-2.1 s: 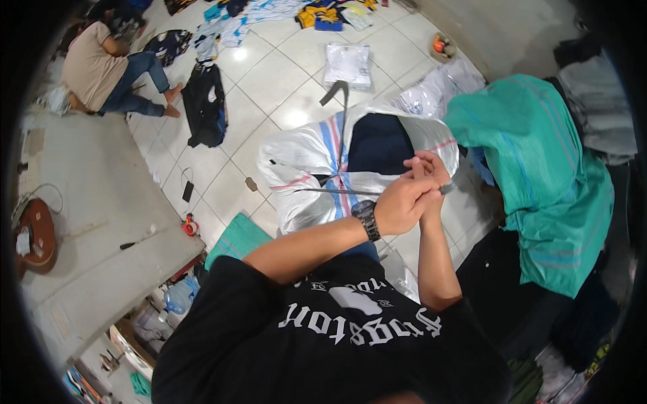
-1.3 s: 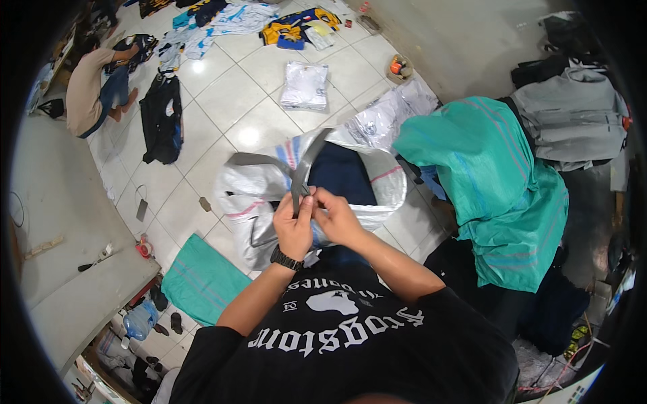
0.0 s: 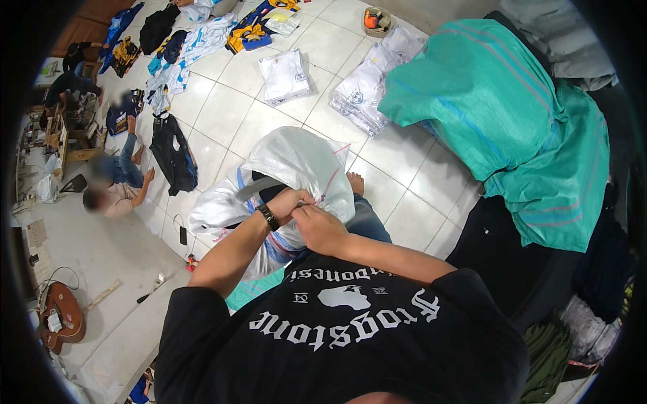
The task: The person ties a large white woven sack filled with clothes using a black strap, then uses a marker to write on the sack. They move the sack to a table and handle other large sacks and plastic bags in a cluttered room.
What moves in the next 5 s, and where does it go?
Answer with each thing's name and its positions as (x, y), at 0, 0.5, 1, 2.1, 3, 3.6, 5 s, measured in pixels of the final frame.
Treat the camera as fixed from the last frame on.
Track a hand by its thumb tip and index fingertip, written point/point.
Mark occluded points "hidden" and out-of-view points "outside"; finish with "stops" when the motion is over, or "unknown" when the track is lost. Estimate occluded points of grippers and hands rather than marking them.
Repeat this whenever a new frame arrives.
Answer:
large white woven sack with blue and red stripes: (278, 190) (263, 197) (258, 203) (189, 284) (189, 284) (189, 284) (258, 208)
black plastic strap: (261, 186) (257, 176) (281, 191) (206, 279) (200, 210) (233, 228) (257, 217)
left hand: (311, 198)/(315, 201) (307, 191)/(313, 193) (322, 190)/(324, 191) (178, 284)/(200, 290) (141, 257)/(142, 231) (204, 225)/(226, 213) (213, 235)/(216, 232)
right hand: (302, 226)/(298, 221) (325, 199)/(324, 189) (330, 184)/(328, 180) (156, 226)/(178, 236) (230, 203)/(231, 212) (235, 239)/(240, 237) (295, 177)/(324, 179)

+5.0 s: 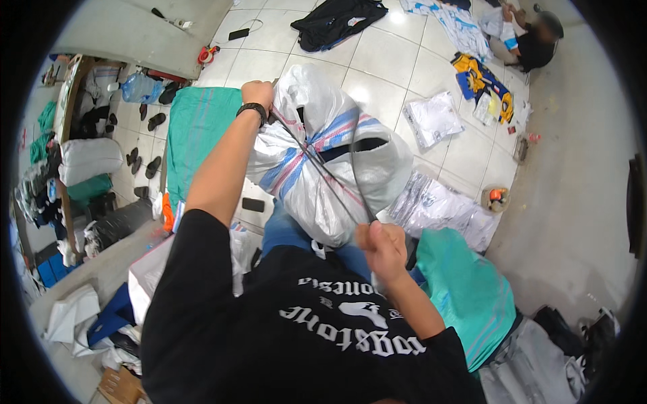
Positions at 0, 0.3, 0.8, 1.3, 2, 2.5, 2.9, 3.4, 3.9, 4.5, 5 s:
black plastic strap: (315, 160) (318, 165) (334, 161) (344, 168) (325, 155) (335, 158) (330, 163) (333, 172) (341, 175) (346, 168) (326, 146)
left hand: (267, 89)/(271, 93) (263, 93)/(266, 92) (295, 137)/(287, 121) (340, 166)/(337, 163) (325, 174)/(328, 171) (326, 175)/(328, 171) (325, 169)/(324, 162) (324, 175)/(325, 171) (318, 168)/(317, 161) (346, 189)/(352, 175) (327, 137)/(335, 153)
right hand: (386, 220)/(385, 246) (400, 220)/(398, 242) (361, 209)/(358, 215) (365, 207)/(363, 222) (311, 152)/(328, 130) (338, 168)/(339, 164) (332, 178)/(335, 174) (350, 193)/(359, 192) (415, 242)/(414, 241) (349, 182)/(345, 166) (353, 159)/(371, 139)

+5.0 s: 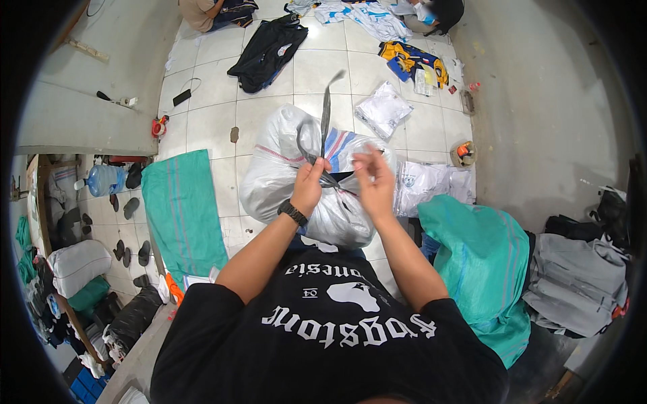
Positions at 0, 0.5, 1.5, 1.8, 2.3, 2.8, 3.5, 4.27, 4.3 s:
black plastic strap: (321, 167) (314, 167) (313, 156) (321, 160) (322, 151) (321, 158) (320, 180) stops
left hand: (321, 159)/(331, 170) (313, 192)/(311, 176) (309, 193)/(311, 178) (308, 195)/(311, 181) (307, 195)/(311, 180) (307, 196)/(311, 177) (284, 218)/(288, 204) (243, 233)/(239, 228) (244, 239)/(240, 235)
right hand: (351, 167)/(357, 146) (324, 168)/(325, 167) (319, 179)/(320, 176) (318, 184)/(324, 176) (320, 183)/(321, 176) (318, 188)/(319, 185) (360, 202)/(373, 184) (399, 244)/(403, 235) (401, 246)/(405, 237)

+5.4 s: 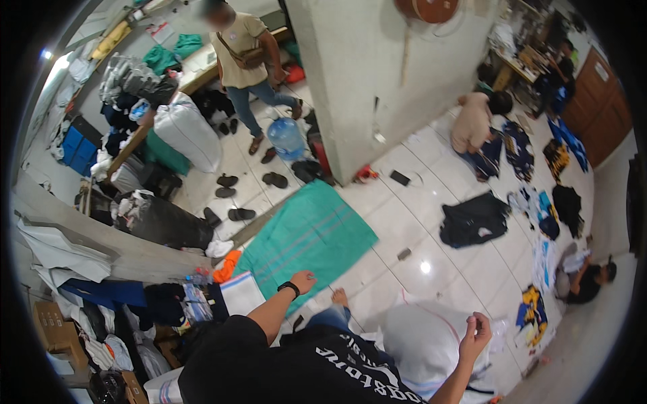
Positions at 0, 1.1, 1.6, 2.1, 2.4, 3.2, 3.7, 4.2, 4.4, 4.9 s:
white marker pen: hidden (347, 182) (348, 203) (397, 220) (455, 309) outside outside outside outside (480, 395)
black marker cap: hidden hidden hidden hidden (448, 298) (445, 361) (440, 392) outside outside hidden
right hand: (473, 319)/(474, 317) (349, 190)/(350, 185) (347, 210)/(346, 212) (390, 225)/(391, 229) (450, 300)/(447, 300) outside outside outside outside (477, 393)/(484, 387)

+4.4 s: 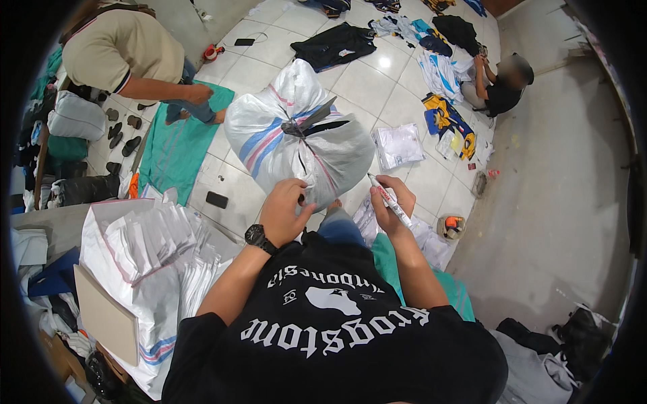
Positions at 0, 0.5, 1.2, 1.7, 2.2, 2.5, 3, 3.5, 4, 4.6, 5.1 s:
white marker pen: (390, 201) (352, 156) (380, 168) (374, 161) (373, 161) (379, 159) (379, 157) (377, 163) (379, 161) (380, 154) (425, 124)
black marker cap: (301, 199) hidden hidden (272, 279) (280, 291) (278, 284) (280, 281) (283, 284) (281, 285) (278, 281) (276, 278)
left hand: (313, 207)/(304, 195) (336, 171)/(329, 151) (331, 197)/(324, 194) (282, 275)/(277, 280) (287, 285)/(283, 293) (285, 277)/(282, 286) (288, 274)/(285, 283) (291, 278)/(288, 287) (288, 279)/(286, 287) (289, 282)/(285, 290) (284, 272)/(279, 279)
right hand: (375, 188)/(379, 178) (345, 154)/(342, 135) (368, 164)/(367, 152) (363, 157)/(363, 148) (363, 157)/(362, 148) (368, 154)/(368, 145) (368, 152)/(368, 144) (366, 160)/(365, 152) (367, 156)/(366, 148) (364, 153)/(363, 147) (406, 115)/(415, 116)

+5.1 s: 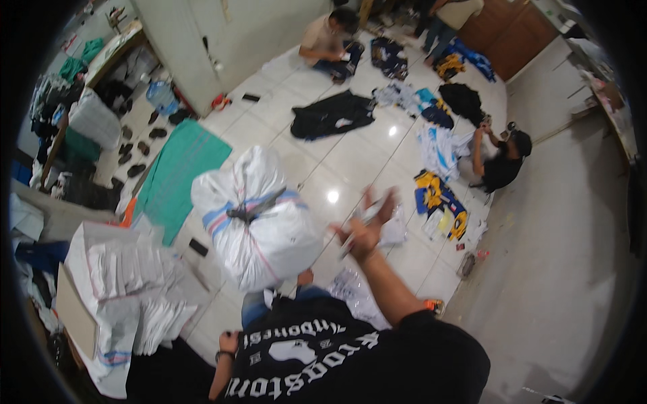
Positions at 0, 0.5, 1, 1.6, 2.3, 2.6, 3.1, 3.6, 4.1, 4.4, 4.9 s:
white marker pen: (356, 232) (385, 230) (412, 229) (420, 213) (345, 262) (324, 263) (318, 259) (315, 257) (317, 257) (316, 258) (331, 258)
right hand: (334, 222)/(347, 222) (378, 199)/(386, 211) (402, 203)/(411, 212) (426, 173)/(433, 185) (324, 252)/(327, 233) (313, 258)/(311, 248) (307, 254)/(307, 247) (306, 253)/(305, 246) (307, 251)/(306, 245) (306, 252)/(306, 245) (318, 251)/(318, 244)

